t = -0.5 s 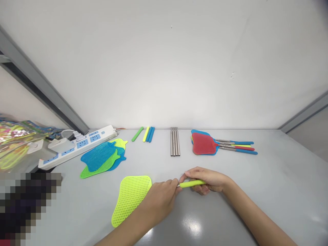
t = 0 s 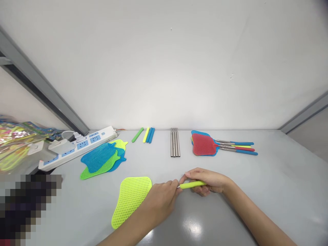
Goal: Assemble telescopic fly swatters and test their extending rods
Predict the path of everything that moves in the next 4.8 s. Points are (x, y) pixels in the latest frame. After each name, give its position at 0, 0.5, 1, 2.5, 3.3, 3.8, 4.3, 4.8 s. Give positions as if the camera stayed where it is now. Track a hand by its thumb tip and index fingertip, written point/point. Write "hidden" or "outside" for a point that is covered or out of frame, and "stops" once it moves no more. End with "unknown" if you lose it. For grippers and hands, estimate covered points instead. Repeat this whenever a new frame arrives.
neon yellow telescopic fly swatter: (137, 194) (137, 194) (137, 193) (137, 193) (137, 193) (136, 191) (136, 185) (136, 181)
left hand: (179, 188)/(176, 195) (180, 188)/(176, 194) (180, 188)/(176, 194) (179, 188)/(176, 194) (179, 187)/(176, 194) (178, 187)/(176, 193) (176, 185)/(173, 192) (175, 183)/(173, 190)
right hand: (187, 173)/(182, 185) (188, 172)/(182, 185) (187, 172)/(181, 185) (187, 172)/(181, 184) (187, 172)/(182, 184) (187, 173)/(183, 186) (188, 179)/(192, 188) (187, 176)/(192, 186)

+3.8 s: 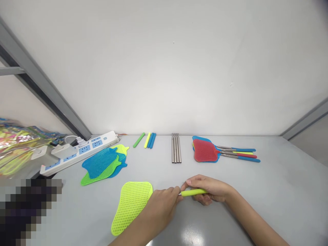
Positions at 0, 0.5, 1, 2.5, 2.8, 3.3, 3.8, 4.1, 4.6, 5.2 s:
neon yellow telescopic fly swatter: (137, 199) (137, 192) (137, 188) (161, 191) (147, 182) (147, 178) (152, 173) (158, 166) (166, 167) (167, 173)
left hand: (180, 195)/(177, 201) (178, 192)/(175, 201) (177, 190)/(174, 198) (174, 184)/(170, 190) (173, 184)/(170, 192) (166, 182)/(178, 179) (173, 182)/(180, 171) (171, 176)/(173, 160) (170, 172)/(164, 153) (172, 177)/(169, 158)
right hand: (188, 181)/(185, 194) (190, 186)/(194, 196) (189, 183)/(194, 194) (192, 170)/(191, 176) (191, 169)/(192, 178) (191, 168)/(189, 177) (191, 167)/(188, 172) (196, 165)/(184, 168) (196, 165)/(188, 171) (192, 167)/(189, 175)

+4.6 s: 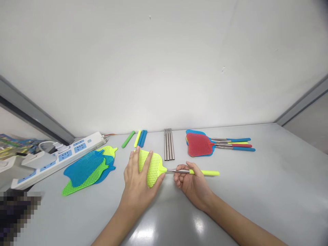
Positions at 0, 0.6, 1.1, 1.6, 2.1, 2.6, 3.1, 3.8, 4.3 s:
neon yellow telescopic fly swatter: (155, 168) (157, 175) (155, 175) (147, 182) (145, 185) (147, 183) (147, 182) (142, 184) (142, 184)
left hand: (160, 173)/(153, 153) (163, 178)/(158, 159) (162, 183)/(171, 173) (166, 183)/(169, 183) (166, 185)/(170, 185) (165, 184)/(169, 187) (164, 184)/(169, 185) (163, 187)/(168, 191) (162, 187)/(166, 190)
right hand: (189, 163)/(180, 170) (184, 165)/(181, 174) (181, 170)/(177, 174) (179, 173)/(176, 179) (174, 177)/(177, 192) (175, 177)/(179, 193) (177, 172)/(175, 191) (172, 182)/(177, 194) (171, 184)/(180, 193)

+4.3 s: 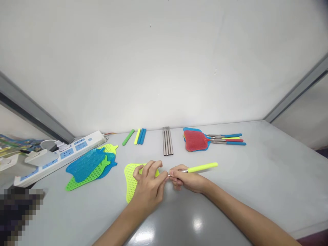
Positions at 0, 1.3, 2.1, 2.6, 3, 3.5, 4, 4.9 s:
left hand: (163, 177)/(166, 180) (164, 177)/(167, 181) (167, 176)/(169, 177) (166, 176)/(168, 181) (165, 176)/(166, 182) (165, 174)/(166, 180) (165, 174)/(165, 179) (176, 189)/(184, 182)
right hand: (170, 174)/(178, 181) (171, 174)/(178, 181) (171, 170)/(178, 180) (171, 173)/(180, 180) (171, 173)/(181, 179) (172, 171)/(183, 176) (174, 168)/(185, 175) (178, 163)/(182, 176)

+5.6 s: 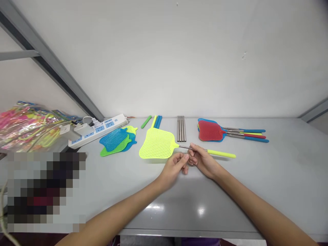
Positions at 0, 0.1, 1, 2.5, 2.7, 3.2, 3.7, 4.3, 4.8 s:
neon yellow telescopic fly swatter: (164, 145) (163, 147) (159, 151) (160, 152) (159, 152) (157, 152) stops
left hand: (187, 156)/(187, 166) (186, 154)/(186, 163) (176, 145)/(182, 160) (174, 146)/(183, 161) (175, 146)/(183, 161) (182, 149)/(185, 164) (182, 149)/(181, 162) (180, 148)/(176, 162) (181, 147)/(176, 161)
right hand: (192, 144)/(193, 156) (192, 145)/(193, 158) (190, 145)/(189, 160) (191, 145)/(188, 161) (191, 144)/(188, 161) (188, 146)/(188, 164) (186, 150)/(192, 161) (187, 150)/(193, 159) (190, 149)/(196, 157)

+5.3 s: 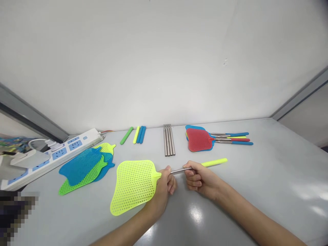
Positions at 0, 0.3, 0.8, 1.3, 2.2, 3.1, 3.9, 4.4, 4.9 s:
neon yellow telescopic fly swatter: (141, 183) (139, 183) (126, 197) (128, 195) (132, 192) (133, 193) (133, 192) (132, 192) (123, 193)
left hand: (170, 167)/(167, 187) (170, 167)/(166, 186) (174, 172)/(179, 191) (173, 171)/(178, 190) (174, 172)/(180, 191) (174, 171)/(168, 189) (171, 169)/(165, 186) (171, 168)/(164, 184) (173, 168)/(171, 185)
right hand: (186, 167)/(194, 175) (184, 165)/(192, 178) (180, 167)/(184, 191) (179, 173)/(188, 190) (181, 173)/(190, 188) (182, 171)/(193, 181) (190, 162)/(201, 172) (190, 161)/(200, 172) (184, 165)/(191, 180)

